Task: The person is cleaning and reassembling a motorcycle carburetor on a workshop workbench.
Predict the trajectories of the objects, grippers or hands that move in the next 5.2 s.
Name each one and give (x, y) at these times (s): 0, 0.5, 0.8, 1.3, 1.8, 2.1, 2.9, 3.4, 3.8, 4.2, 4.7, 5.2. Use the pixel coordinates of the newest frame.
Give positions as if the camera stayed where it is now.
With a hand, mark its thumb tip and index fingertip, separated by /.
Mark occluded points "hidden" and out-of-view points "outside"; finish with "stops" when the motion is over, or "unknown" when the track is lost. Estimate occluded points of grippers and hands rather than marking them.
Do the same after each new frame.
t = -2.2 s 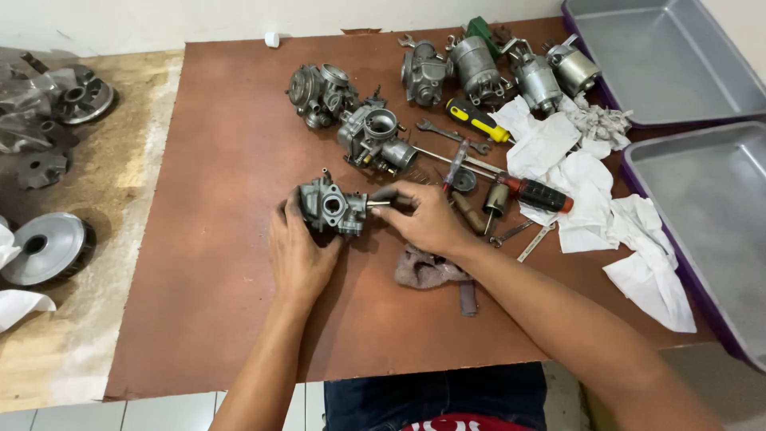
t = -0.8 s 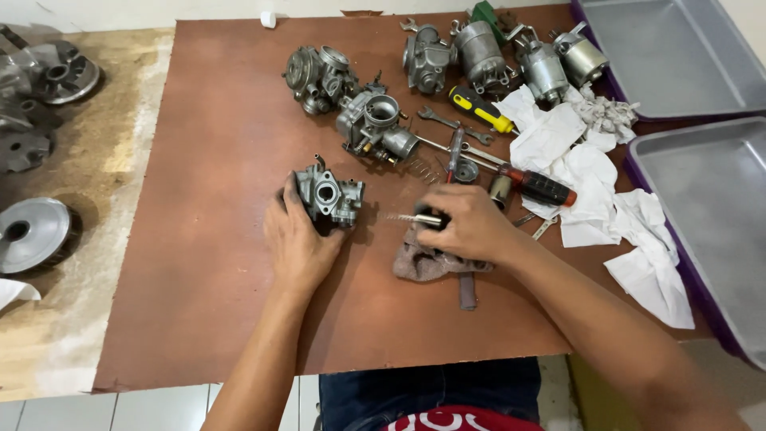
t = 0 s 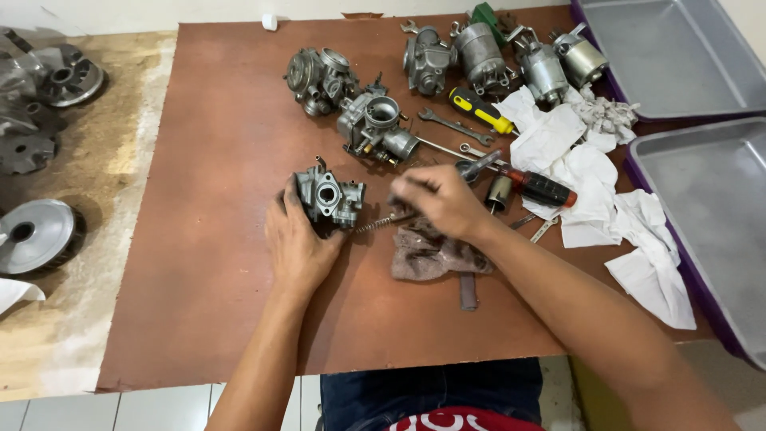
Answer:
small grey carburetor body: (328, 199) (329, 200) (328, 198) (326, 199) (327, 199) (328, 195) (330, 197) (332, 193) (325, 186) (319, 177) (316, 179) (308, 167)
metal throttle slide with spring: (390, 219) (355, 236) stops
left hand: (346, 232)/(293, 177) (346, 231)/(293, 178) (347, 231)/(292, 177) (345, 231)/(293, 179) (342, 231)/(290, 179) (343, 231)/(291, 180) (339, 233)/(296, 181) (341, 230)/(294, 173) (316, 219)/(300, 162) (306, 198)/(297, 154) (302, 201)/(291, 158) (291, 188)/(283, 159)
right hand: (395, 188)/(391, 203) (400, 149)/(383, 187) (387, 150)/(372, 206) (377, 144)/(358, 210) (383, 262)/(390, 248) (395, 261)/(393, 239) (398, 260)/(399, 243) (392, 259)/(393, 241) (355, 270)/(364, 255) (344, 240)/(356, 239) (346, 256)/(357, 243) (289, 242)/(308, 236)

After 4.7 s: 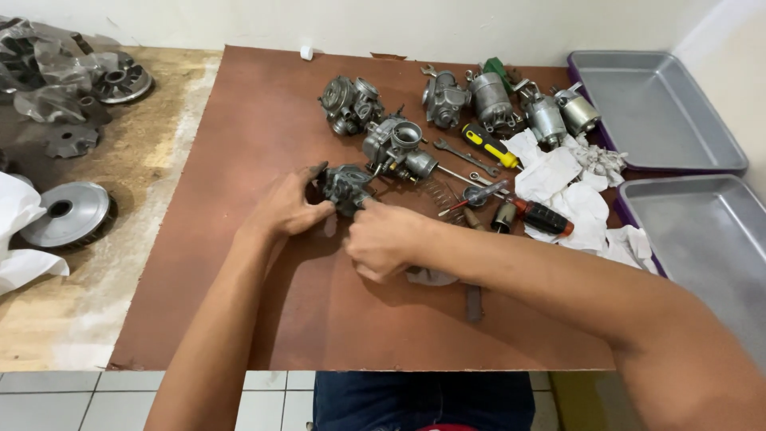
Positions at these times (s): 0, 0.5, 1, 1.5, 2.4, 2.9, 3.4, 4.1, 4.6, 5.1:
small grey carburetor body: (346, 189) (343, 176) (325, 205) (327, 179) (348, 182) (352, 184) stops
metal throttle slide with spring: (399, 230) (399, 230) (399, 230) (399, 230) (401, 232) (402, 232) (402, 232) (408, 231) (407, 235) (412, 210)
left hand: (331, 208)/(322, 170) (322, 195)/(314, 170) (329, 214)/(327, 184) (338, 206)/(320, 184) (335, 203)/(332, 159) (340, 211)/(335, 162) (344, 208)/(336, 163) stops
right hand: (366, 262)/(376, 253) (325, 237)/(338, 237) (297, 191)/(313, 212) (308, 152)/(309, 177) (373, 245)/(362, 237) (422, 244)/(422, 227) (417, 244)/(421, 228) (424, 244)/(414, 232) (420, 248)/(414, 234) (420, 226)/(419, 212)

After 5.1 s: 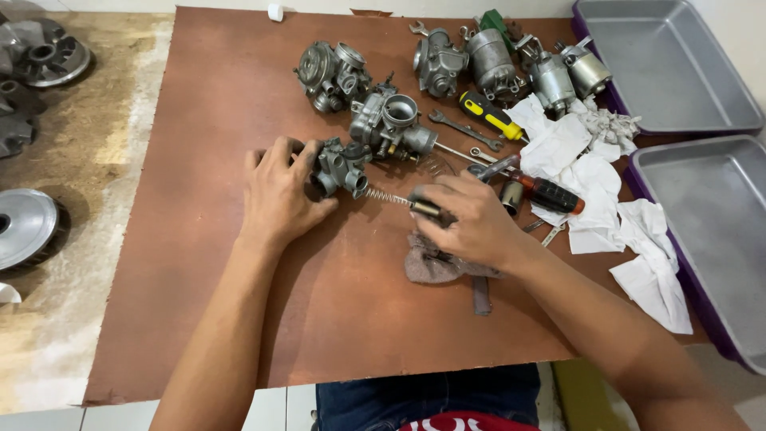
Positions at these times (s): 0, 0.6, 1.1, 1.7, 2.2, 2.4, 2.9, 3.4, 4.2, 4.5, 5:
small grey carburetor body: (339, 168) (340, 169) (335, 169) (333, 151) (314, 141) (311, 141) stops
metal throttle slide with spring: (407, 202) (391, 194) (371, 192) (364, 158) (335, 131) (329, 123) (319, 124) hidden hidden hidden hidden
left hand: (330, 196)/(317, 145) (333, 195)/(316, 147) (332, 198)/(317, 147) (331, 186)/(310, 135) (317, 173)/(296, 141) (315, 165)/(288, 136) (310, 165)/(292, 138) (307, 165)/(291, 135) (308, 167)/(290, 139) (308, 167)/(290, 138) (307, 166)/(292, 146)
right hand: (414, 215)/(412, 199) (390, 212)/(389, 184) (370, 203)/(364, 173) (367, 168)/(366, 147) (353, 136)/(337, 124) (350, 127)/(339, 116) (343, 117)/(324, 115) (340, 121)/(326, 122) (329, 127)/(321, 126) (323, 126)/(322, 120) (334, 117)/(329, 124)

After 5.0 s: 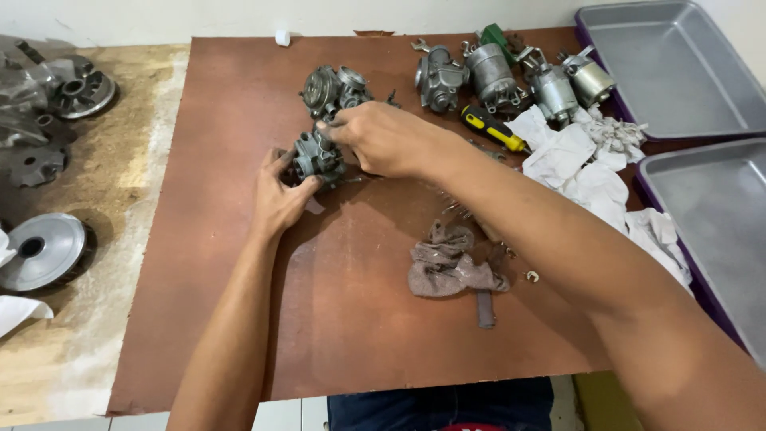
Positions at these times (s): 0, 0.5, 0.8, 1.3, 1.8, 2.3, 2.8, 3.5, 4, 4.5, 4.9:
small grey carburetor body: (316, 157) (316, 156) (317, 157) (318, 166) (325, 170) (317, 162) (315, 164) (313, 159) (325, 164) (328, 168) (328, 171)
left hand: (318, 181)/(304, 162) (320, 180)/(304, 154) (318, 178)/(300, 151) (321, 191)/(311, 151) (316, 150)/(325, 158) (287, 131)/(315, 136) (284, 142)/(316, 138) (275, 143)/(293, 145) (304, 145)/(308, 152) (312, 145)/(318, 138) (316, 152)/(327, 153)
right hand: (341, 135)/(337, 141) (343, 133)/(337, 142) (333, 143)/(318, 105) (329, 173)/(333, 157) (325, 163)/(346, 165) (308, 138)/(331, 138) (307, 134)/(307, 134) (311, 126)/(324, 124) (334, 151)/(315, 119) (330, 157)/(320, 142) (337, 154)/(336, 150)

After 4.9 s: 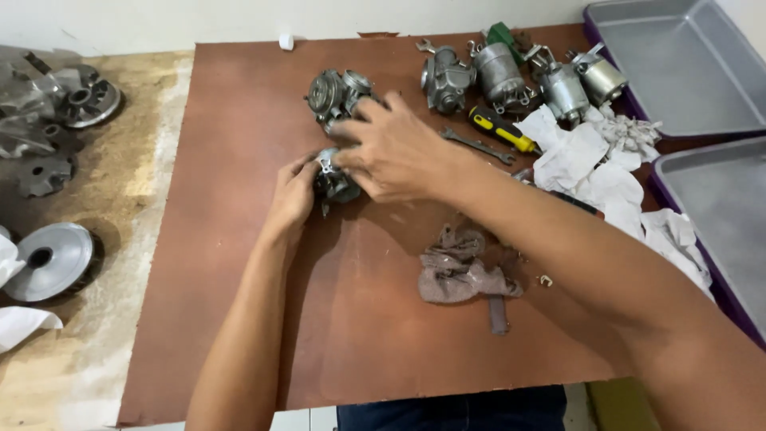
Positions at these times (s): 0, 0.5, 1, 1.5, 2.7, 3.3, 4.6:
left hand: (324, 159)/(335, 158) (319, 157)/(329, 147) (322, 158)/(335, 152) (325, 155)/(331, 155) (327, 162)/(334, 158) (334, 160)/(338, 159) (337, 145)/(337, 147)
right hand: (346, 162)/(345, 156) (375, 147)/(348, 153) (362, 137)/(348, 154) (355, 144)/(359, 151) (382, 163)/(400, 167) (382, 162)/(396, 162) (362, 159)/(352, 157)

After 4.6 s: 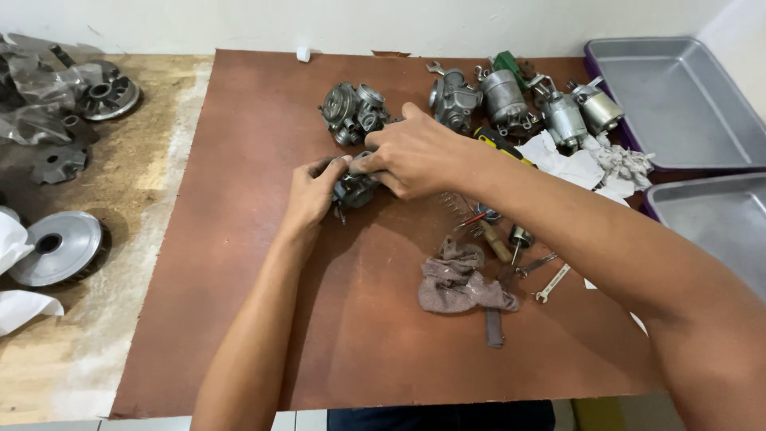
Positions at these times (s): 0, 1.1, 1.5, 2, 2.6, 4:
small dark carburetor top cap: hidden (408, 122) (408, 122) (408, 122) (408, 122) (386, 138)
right hand: (375, 173)/(365, 171) (502, 193)/(485, 184) (521, 217)/(505, 204) (526, 183)/(520, 173) (421, 116)/(414, 101) (394, 132)/(386, 122)

